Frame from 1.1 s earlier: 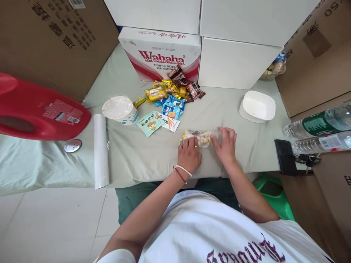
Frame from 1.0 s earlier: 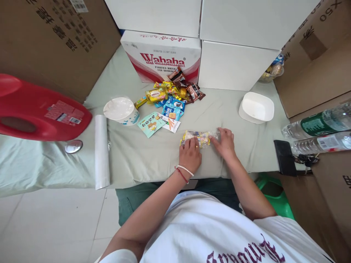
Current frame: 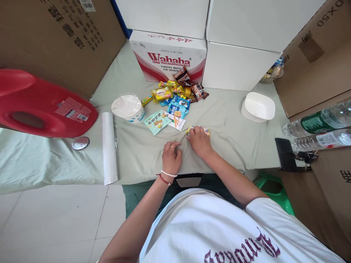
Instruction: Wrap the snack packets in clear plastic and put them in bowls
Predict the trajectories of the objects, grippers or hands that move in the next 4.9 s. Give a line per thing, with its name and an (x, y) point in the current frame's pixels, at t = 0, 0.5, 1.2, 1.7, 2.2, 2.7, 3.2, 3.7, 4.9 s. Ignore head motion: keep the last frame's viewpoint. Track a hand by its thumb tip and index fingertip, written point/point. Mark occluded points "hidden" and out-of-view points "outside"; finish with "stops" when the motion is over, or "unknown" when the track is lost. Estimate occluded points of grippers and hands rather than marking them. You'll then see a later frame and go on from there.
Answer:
yellow snack packets in clear plastic: (197, 131) (199, 143) (229, 120) (246, 107) stops
round paper bowl with blue print: (128, 108) (128, 108) (128, 108) (128, 108) (186, 142) (198, 158) (210, 169) (208, 175) hidden
bunch of crumpled clear plastic: (126, 105) (126, 105) (126, 105) (126, 105) (186, 140) (204, 131) (224, 121) (217, 87) (217, 87)
left hand: (177, 150)/(181, 145) (200, 144)/(195, 139) (174, 159)/(172, 158) (134, 127)/(129, 118) (177, 159)/(185, 156) (185, 166)/(191, 153) (191, 169)/(199, 168) (190, 173)/(199, 173) (180, 165)/(184, 162)
right hand: (188, 137)/(188, 134) (206, 132)/(199, 136) unknown

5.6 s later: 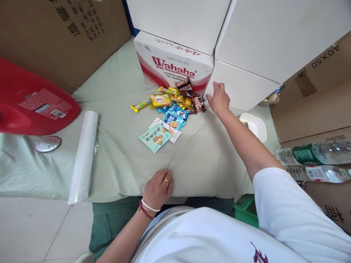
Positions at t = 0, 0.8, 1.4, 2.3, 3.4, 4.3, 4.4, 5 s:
bunch of crumpled clear plastic: (211, 106) (220, 107) stops
clear plastic sheet: hidden (197, 164) (189, 170) (176, 177) (174, 171) (195, 161) (196, 160) (192, 166)
left hand: (169, 177)/(174, 173) (190, 163)/(182, 155) (177, 162)/(178, 168) (170, 171)/(161, 157) (158, 151)/(149, 150) (171, 174)/(173, 161) (173, 173)/(174, 159) (173, 179)/(170, 156)
right hand: (209, 97)/(211, 89) (214, 166)/(216, 168) (198, 170)/(196, 166) (196, 185)/(185, 182) (185, 169)/(183, 171) (220, 156)/(219, 157) (223, 154)/(221, 153) (210, 206)/(199, 197)

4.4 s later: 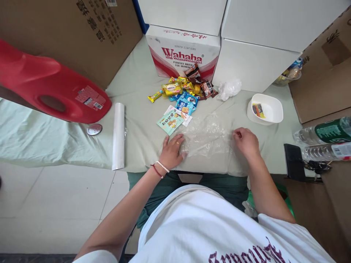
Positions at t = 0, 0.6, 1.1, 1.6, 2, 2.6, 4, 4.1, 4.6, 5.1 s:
clear plastic sheet: (207, 141) (203, 146) (203, 146) (203, 146) (203, 146) (203, 146) (203, 146) (203, 146) (202, 145) (197, 136)
blue biscuit packet: (185, 107) (185, 107) (182, 103) (182, 107) (188, 112) (187, 107) (196, 142) (197, 141) (202, 139) (202, 139)
left hand: (186, 152)/(186, 140) (186, 157)/(183, 138) (188, 161)/(186, 140) (188, 160)/(186, 141) (188, 160)/(186, 141) (188, 160)/(186, 141) (187, 163)/(182, 136) (187, 163)/(182, 136) (176, 169)/(186, 158) (169, 139)/(166, 135)
right hand: (233, 135)/(231, 134) (220, 176)/(210, 170) (185, 106)/(190, 100) (186, 112)/(188, 104) (191, 111)/(193, 103) (188, 107)/(189, 102) (200, 144)/(191, 137) (200, 142)/(193, 136) (225, 165)/(219, 158) (216, 122)/(213, 120)

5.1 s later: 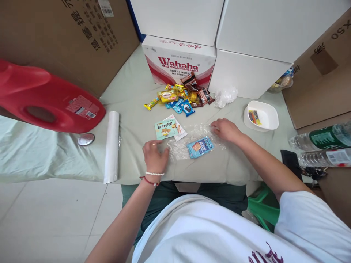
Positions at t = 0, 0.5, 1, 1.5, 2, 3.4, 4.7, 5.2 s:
bunch of crumpled clear plastic: (225, 96) (225, 96) (225, 96) (225, 96) (225, 96) (225, 96) (223, 101) (225, 104)
clear plastic sheet: (195, 145) (196, 147) (194, 150) (205, 145) (204, 145) (264, 119) (262, 121) (262, 121)
blue biscuit packet: (200, 148) (201, 146) (199, 148) (203, 143) (201, 144) (264, 119) (262, 121) (262, 121)
clear plastic sheet: hidden hidden hidden hidden hidden hidden (219, 110) (203, 163)
left hand: (165, 148)/(162, 144) (194, 158)/(201, 149) (164, 151)/(163, 146) (204, 149)/(206, 145) (202, 155)/(207, 147) (175, 160)/(178, 157) (175, 157)/(177, 155) (199, 159)/(195, 155)
right hand: (213, 129)/(210, 128) (197, 134)/(193, 134) (206, 156)/(194, 154) (208, 159)/(201, 158) (214, 142)/(214, 144) (265, 107)/(266, 112) (225, 110)/(228, 113) (212, 158)/(208, 158)

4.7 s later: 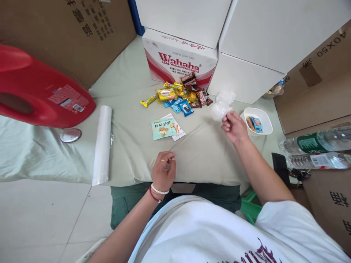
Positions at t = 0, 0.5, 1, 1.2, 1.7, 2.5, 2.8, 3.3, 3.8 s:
clear plastic sheet: (219, 112) (203, 164) (200, 165) (202, 160) (201, 156) (195, 158) (189, 159) (191, 160) (195, 157)
left hand: (174, 157)/(176, 155) (199, 160)/(194, 155) (199, 165)/(190, 154) (192, 162)/(185, 157) (203, 163)/(194, 157) (180, 151)/(175, 151) (181, 153)/(178, 150) (178, 152)/(175, 153) (186, 151)/(177, 148)
right hand: (226, 113)/(228, 115) (212, 159)/(208, 159) (203, 157)/(203, 157) (212, 151)/(211, 152) (209, 150)/(207, 148) (218, 160)/(217, 157) (196, 161)/(194, 162) (213, 157)/(211, 158) (204, 153)/(205, 154)

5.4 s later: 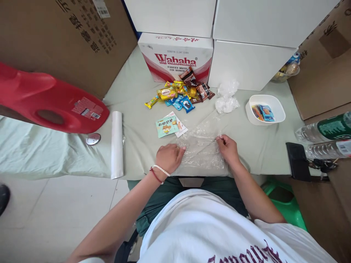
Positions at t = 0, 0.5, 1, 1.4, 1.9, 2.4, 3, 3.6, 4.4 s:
clear plastic sheet: (201, 147) (205, 147) (207, 148) (204, 153) (206, 152) (206, 145) (206, 148) (211, 148) (206, 153)
left hand: (184, 150)/(179, 159) (187, 147)/(189, 139) (187, 147)/(182, 132) (183, 142)/(183, 142) (186, 155)/(188, 158) (188, 146)/(187, 137) (189, 152)/(190, 139) (192, 154)/(190, 139) (196, 159)/(192, 142)
right hand: (217, 137)/(218, 143) (218, 138)/(219, 142) (233, 140)/(237, 144) (219, 143)/(223, 145) (219, 133)/(225, 138) (220, 132)/(225, 138) (219, 142)/(217, 138) (240, 149)/(243, 149) (187, 124)/(193, 123)

